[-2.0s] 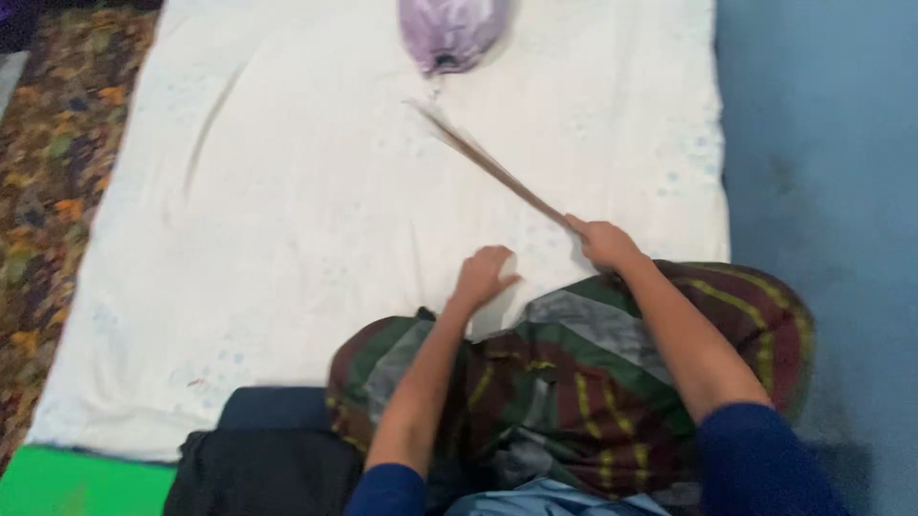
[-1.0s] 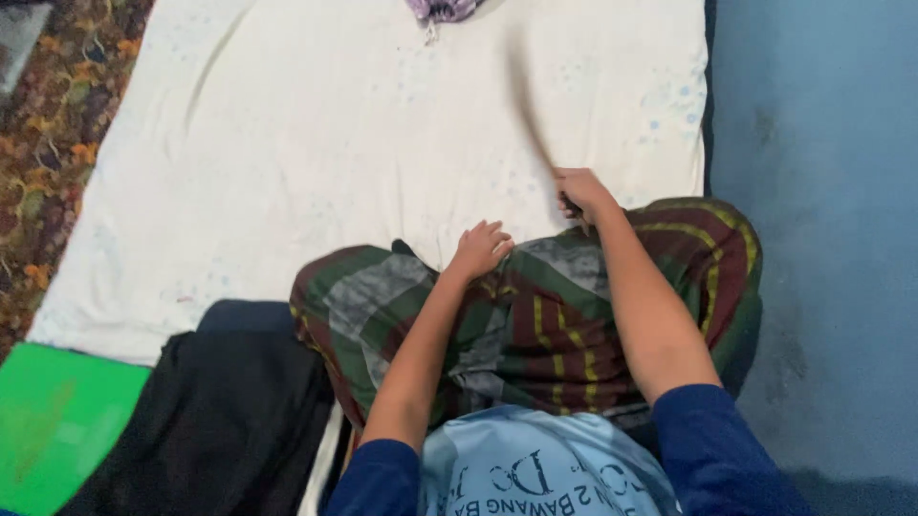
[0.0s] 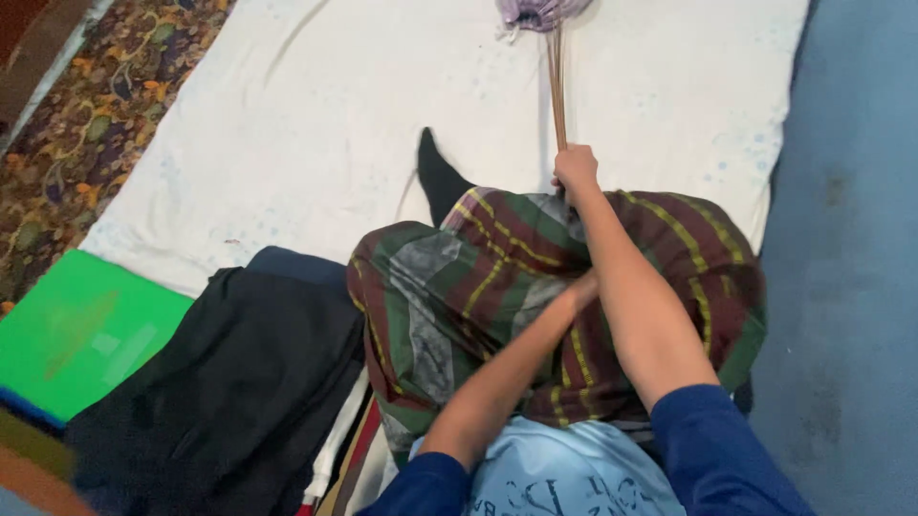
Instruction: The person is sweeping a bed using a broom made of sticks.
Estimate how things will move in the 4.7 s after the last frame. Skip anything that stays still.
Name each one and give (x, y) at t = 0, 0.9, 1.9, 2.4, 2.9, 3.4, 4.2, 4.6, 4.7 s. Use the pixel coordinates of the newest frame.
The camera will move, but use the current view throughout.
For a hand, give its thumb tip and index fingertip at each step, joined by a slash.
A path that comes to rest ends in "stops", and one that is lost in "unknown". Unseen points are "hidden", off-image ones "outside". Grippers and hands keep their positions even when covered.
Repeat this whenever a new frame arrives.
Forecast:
stick broom: (559, 107) (418, 169) (432, 179) (454, 150) (481, 133) (485, 152) (429, 165) (400, 205) (455, 146)
left hand: (623, 273)/(626, 265) (501, 244)/(504, 247) (491, 264)/(488, 251) (497, 264)/(494, 249) (499, 264)/(492, 259) stops
right hand: (560, 157)/(555, 160) (492, 208)/(476, 197) (503, 226)/(492, 213) (503, 218)/(492, 207) (510, 212)/(500, 203) (504, 222)/(491, 206) (494, 223)/(478, 208) (488, 234)/(468, 222) (498, 215)/(485, 197)

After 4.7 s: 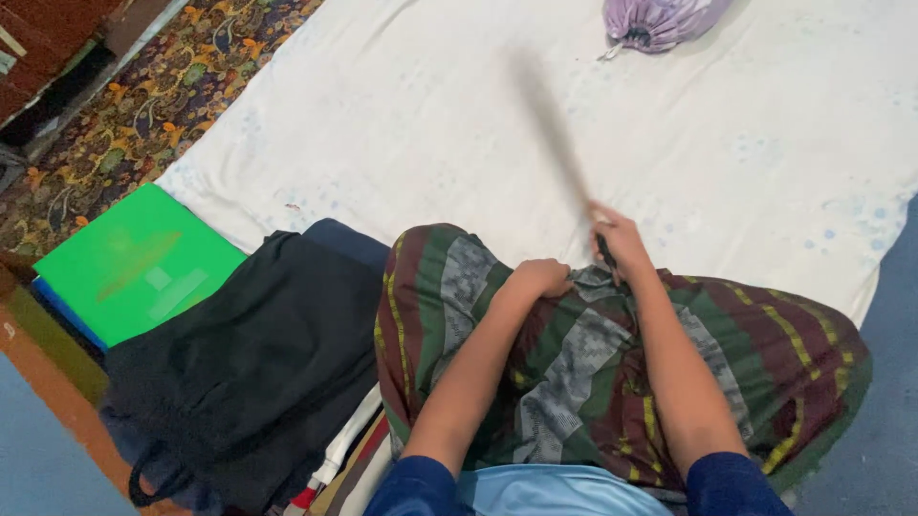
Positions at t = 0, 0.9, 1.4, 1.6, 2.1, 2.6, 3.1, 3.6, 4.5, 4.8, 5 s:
stick broom: (562, 158) (514, 175) (516, 163) (506, 176) (507, 144) (464, 128) (443, 131) (422, 164) (786, 247) (740, 238) (698, 221)
left hand: (570, 288)/(561, 280) (565, 289)/(559, 280) (559, 282)/(560, 271) (530, 222)/(533, 211) (535, 209)/(529, 204) (546, 193)/(541, 170) (549, 183)/(535, 161) (546, 189)/(532, 168) (519, 238)/(513, 216) (513, 246)/(510, 227) (512, 251)/(509, 232)
right hand: (589, 236)/(579, 215) (572, 241)/(557, 223) (564, 232)/(552, 214) (544, 244)/(533, 227) (539, 194)/(533, 180) (506, 162)/(495, 159) (500, 151)/(498, 157) (510, 193)/(502, 186) (702, 282)/(713, 268) (687, 284)/(687, 277) (664, 280)/(662, 275)

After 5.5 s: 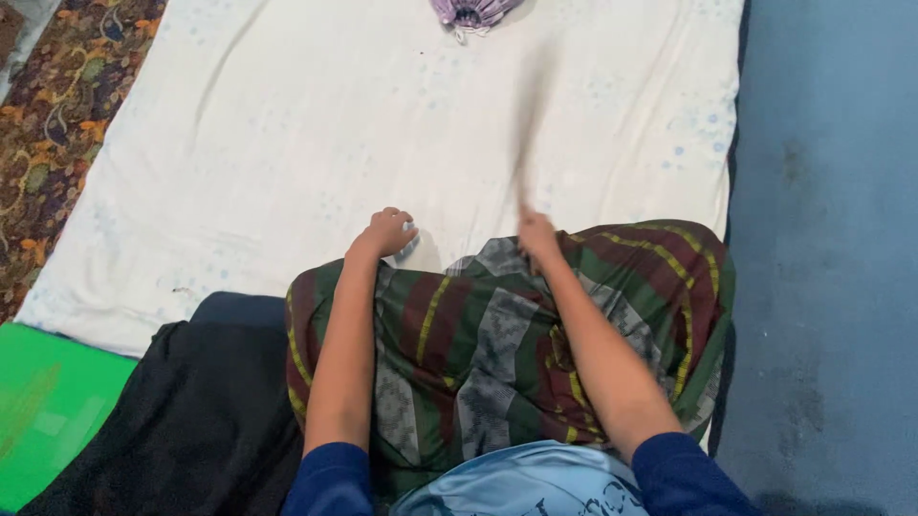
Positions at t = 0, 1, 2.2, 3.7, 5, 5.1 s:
stick broom: (524, 158) (408, 167) (272, 200) (316, 156) (481, 179) (573, 169)
left hand: (416, 231)/(411, 221) (458, 228)/(448, 209) (380, 201)/(366, 182) (369, 164)/(358, 148) (387, 217)/(380, 202) (391, 222)/(386, 206)
right hand: (522, 220)/(515, 213) (470, 220)/(458, 211) (378, 202)/(380, 211) (368, 214)/(359, 196) (516, 238)/(510, 235) (551, 231)/(544, 236)

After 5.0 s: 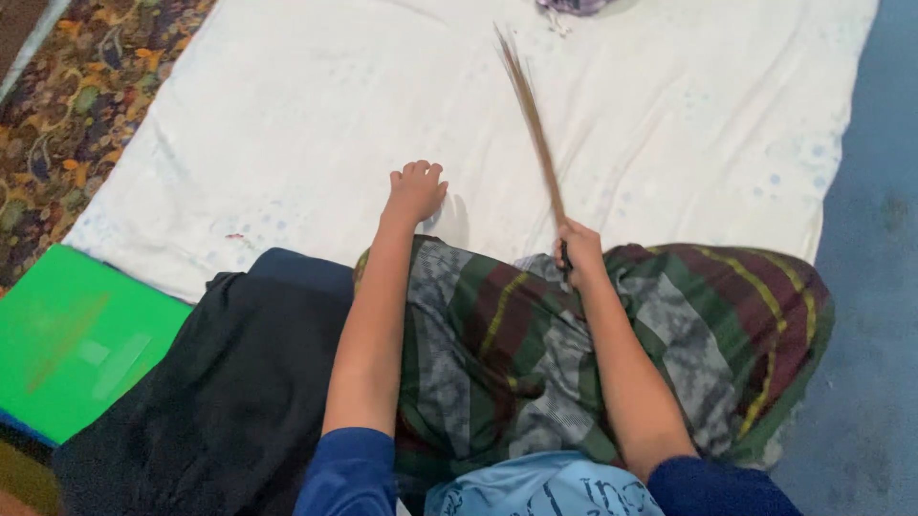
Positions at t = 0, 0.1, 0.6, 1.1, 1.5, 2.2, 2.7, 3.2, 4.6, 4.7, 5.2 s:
stick broom: (545, 161) (640, 162) (664, 173) (693, 171) (427, 183) (503, 158) (473, 137) (506, 110) (351, 185) (332, 228) (637, 159)
left hand: (444, 186)/(439, 170) (448, 192)/(444, 175) (513, 236)/(512, 217) (507, 231)/(504, 217) (467, 194)/(461, 184) (401, 178)/(401, 167) (404, 167)/(403, 161) (397, 165)/(403, 160) (428, 157)/(423, 149) (434, 158)/(430, 149) (488, 202)/(490, 189)
right hand: (570, 225)/(565, 221) (605, 222)/(598, 227) (592, 232)/(584, 229) (602, 231)/(592, 236) (506, 247)/(503, 254) (508, 228)/(503, 228) (487, 196)/(482, 195) (490, 172)/(482, 175) (428, 216)/(419, 212) (434, 223)/(424, 217) (601, 233)/(599, 230)

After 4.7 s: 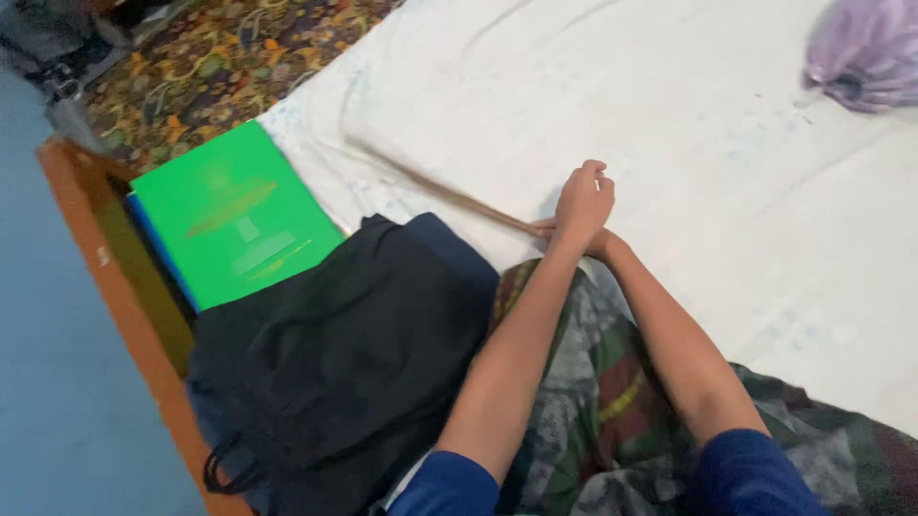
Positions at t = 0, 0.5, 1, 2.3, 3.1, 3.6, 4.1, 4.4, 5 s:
stick broom: (462, 199) (822, 268) (838, 296) outside outside outside outside (820, 256) (651, 255)
left hand: (604, 179)/(602, 168) (631, 242)/(639, 230) (616, 260)/(621, 251) (588, 274)/(597, 263) (616, 291)/(631, 274) (661, 330)/(689, 312) (669, 348)/(697, 328) (648, 338)/(670, 318) (618, 256)/(628, 246)
right hand: (560, 235)/(552, 225) (737, 324)/(736, 320) (723, 318)/(719, 312) outside (893, 310)/(893, 306) outside outside (762, 310)/(760, 309) (682, 341)/(677, 319)

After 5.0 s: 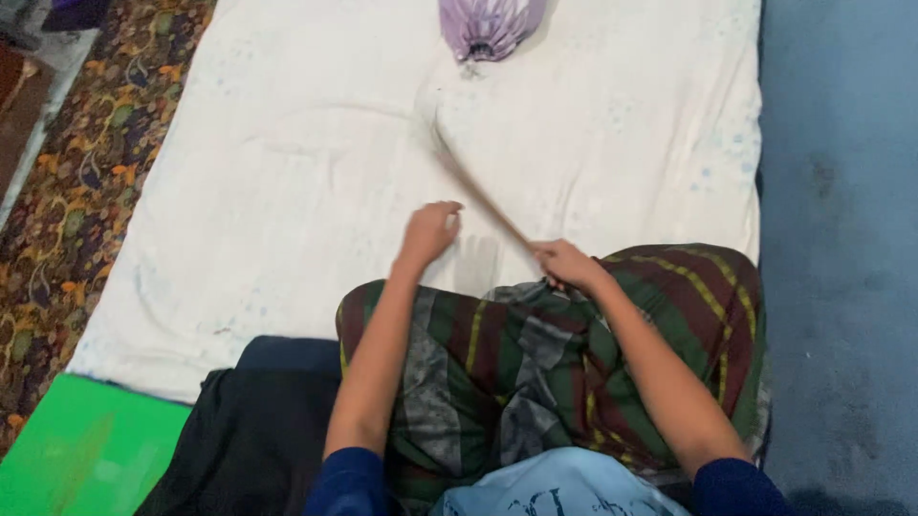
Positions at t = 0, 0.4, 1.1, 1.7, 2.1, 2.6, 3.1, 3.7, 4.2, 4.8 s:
stick broom: (488, 205) (445, 202) (471, 178) (431, 205) (472, 157) (374, 167) (297, 238) (303, 251) (320, 257) (486, 222)
left hand: (459, 219)/(462, 208) (473, 226)/(474, 216) (501, 253)/(500, 229) (384, 215)/(371, 197) (378, 220)/(375, 213) (383, 219)/(379, 212) (381, 213)/(377, 207) (386, 214)/(381, 208) (388, 212)/(383, 205) (403, 229)/(397, 219)
right hand: (547, 250)/(537, 238) (520, 259)/(509, 250) (502, 261)/(497, 257) (484, 248)/(477, 242) (467, 224)/(463, 226) (424, 218)/(419, 223) (393, 237)/(396, 242) (385, 246)/(384, 234) (413, 263)/(407, 263) (529, 269)/(519, 268)

